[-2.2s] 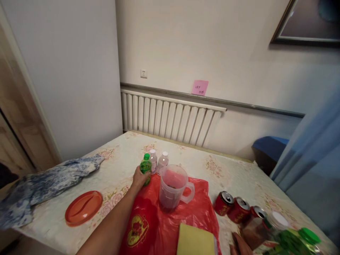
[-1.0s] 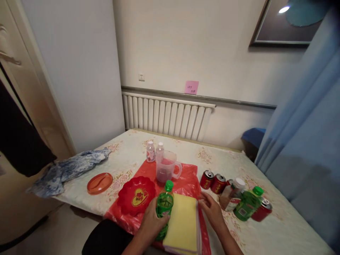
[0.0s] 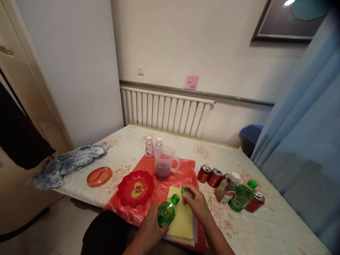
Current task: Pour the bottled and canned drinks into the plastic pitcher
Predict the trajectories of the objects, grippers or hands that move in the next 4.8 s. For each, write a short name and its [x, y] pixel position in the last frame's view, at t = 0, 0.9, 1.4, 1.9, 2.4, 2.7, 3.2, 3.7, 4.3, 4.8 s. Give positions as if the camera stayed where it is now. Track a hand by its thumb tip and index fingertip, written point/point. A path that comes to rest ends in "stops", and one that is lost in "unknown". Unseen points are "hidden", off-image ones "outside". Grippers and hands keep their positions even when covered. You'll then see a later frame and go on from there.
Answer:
green plastic tea bottle: [166, 213] [159, 216] [160, 217] [160, 217] [159, 218] [158, 220] [158, 223] [159, 224] [156, 219] [151, 214]
green bottle cap: [183, 191] [180, 201] stops
left hand: [163, 225]/[166, 208] [158, 227]/[160, 208] [158, 227]/[160, 210] [158, 229]/[160, 211] [158, 230]/[160, 209] [162, 225]/[161, 205] [161, 223]/[163, 206] [158, 231]/[162, 207] [157, 230]/[162, 205] [154, 228]/[158, 204]
right hand: [182, 195]/[181, 189] [179, 202]/[179, 199] [182, 203]/[180, 199] [183, 202]/[181, 198] [183, 201]/[182, 198] [184, 202]/[183, 198] [184, 202]/[183, 198] [184, 202]/[182, 198] [186, 180]/[186, 179] [173, 160]/[174, 164]

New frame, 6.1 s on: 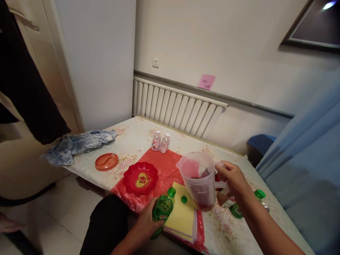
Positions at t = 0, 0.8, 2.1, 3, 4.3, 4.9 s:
translucent plastic pitcher: [199, 181] [196, 191] [199, 193] stops
right hand: [214, 164]/[221, 174] [204, 177]/[213, 184] [200, 178]/[213, 185] [199, 179]/[212, 184] stops

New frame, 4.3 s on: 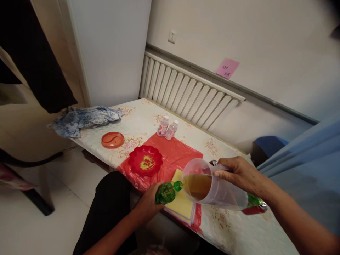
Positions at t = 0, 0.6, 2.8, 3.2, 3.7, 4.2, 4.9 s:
green plastic tea bottle: [166, 193] [165, 193] [161, 191] [162, 191] [166, 194] [170, 197] [173, 199]
green bottle cap: hidden hidden [187, 185] [187, 185] [188, 184] [195, 186] [191, 191]
translucent plastic pitcher: [212, 186] [212, 186] hidden [178, 150] stops
left hand: [162, 205]/[165, 184] [161, 205]/[165, 184] [160, 201]/[163, 182] [159, 204]/[162, 182] [162, 207]/[166, 185] [166, 208]/[172, 186] [170, 211]/[176, 191]

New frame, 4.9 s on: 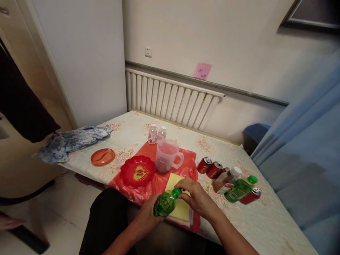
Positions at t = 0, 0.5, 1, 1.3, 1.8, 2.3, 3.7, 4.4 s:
green plastic tea bottle: [165, 205] [165, 205] [166, 204] [171, 203] [204, 189] [225, 171] [222, 169] [222, 169]
green bottle cap: [177, 192] [178, 193] [178, 190] [182, 190] [202, 175] [221, 160] [222, 160] [224, 161]
left hand: [163, 217]/[167, 196] [165, 217]/[169, 200] [163, 218]/[169, 197] [164, 218]/[171, 196] [189, 199]/[189, 180] [211, 179]/[211, 167] [209, 181]/[208, 174] [206, 181]/[206, 173]
right hand: [178, 196]/[173, 190] [177, 195]/[173, 192] [177, 194]/[177, 186] [180, 195]/[181, 191] [213, 200]/[210, 196] [216, 203]/[212, 201] stops

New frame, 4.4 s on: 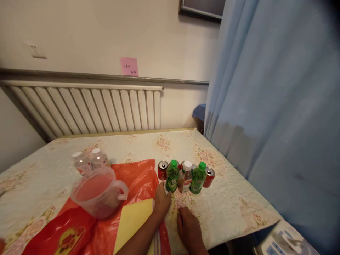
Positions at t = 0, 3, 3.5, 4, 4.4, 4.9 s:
green plastic tea bottle: [172, 177] [167, 185] stops
small clear plastic bottle: [100, 159] [51, 154] [111, 235] [123, 236] [126, 233] [130, 234]
white bottle cap: [96, 151] [5, 137] [89, 232] [114, 226] [122, 222] [127, 236]
left hand: [169, 192]/[166, 183] [15, 144]/[19, 130] [95, 237]/[104, 215] [119, 233]/[121, 216] [127, 233]/[125, 210] outside/[131, 220]

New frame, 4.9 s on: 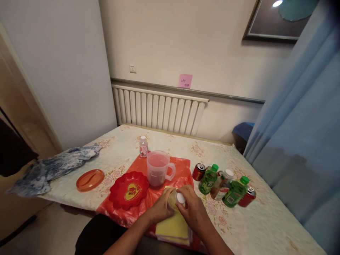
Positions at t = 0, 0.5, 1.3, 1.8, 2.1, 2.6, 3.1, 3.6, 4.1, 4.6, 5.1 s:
small clear plastic bottle: [173, 203] [171, 204] [164, 214] [164, 215] stops
white bottle cap: [181, 198] [178, 196] [173, 203] [175, 202] [175, 202] [175, 203] [176, 204] [178, 203] [177, 203] [177, 202] [178, 200]
left hand: [176, 213]/[179, 191] [170, 218]/[172, 198] [163, 225]/[164, 202] [162, 230]/[165, 204] [162, 231]/[165, 204] [164, 231]/[166, 206] [165, 232]/[166, 207] [165, 234]/[167, 205] [167, 235]/[167, 204] [169, 236]/[168, 205] [166, 237]/[168, 205]
right hand: [181, 203]/[176, 193] [178, 200]/[174, 192] [172, 210]/[168, 201] [173, 207]/[170, 198] [173, 207]/[170, 198] [173, 209]/[168, 198] [175, 215]/[169, 199] [176, 213]/[171, 198] [175, 213]/[171, 198] [174, 209]/[173, 197] [176, 205]/[175, 195]

